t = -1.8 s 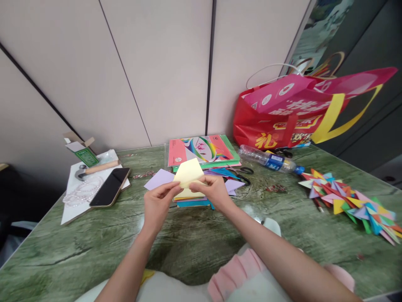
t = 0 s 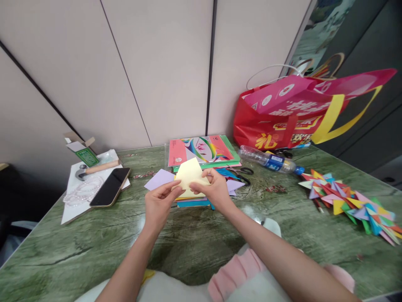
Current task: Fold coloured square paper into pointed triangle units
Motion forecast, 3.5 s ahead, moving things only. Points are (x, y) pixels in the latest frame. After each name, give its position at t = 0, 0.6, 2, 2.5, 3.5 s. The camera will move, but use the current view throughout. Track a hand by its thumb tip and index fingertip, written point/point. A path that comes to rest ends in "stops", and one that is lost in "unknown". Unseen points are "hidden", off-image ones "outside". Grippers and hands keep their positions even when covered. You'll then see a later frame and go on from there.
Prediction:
left hand: (183, 188)/(180, 180) (183, 187)/(174, 173) (188, 190)/(188, 191) (190, 192)/(189, 191) (194, 194)/(194, 191)
right hand: (191, 185)/(203, 178) (187, 189)/(187, 181) (188, 190)/(189, 179) (190, 186)/(191, 182) (193, 189)/(192, 180)

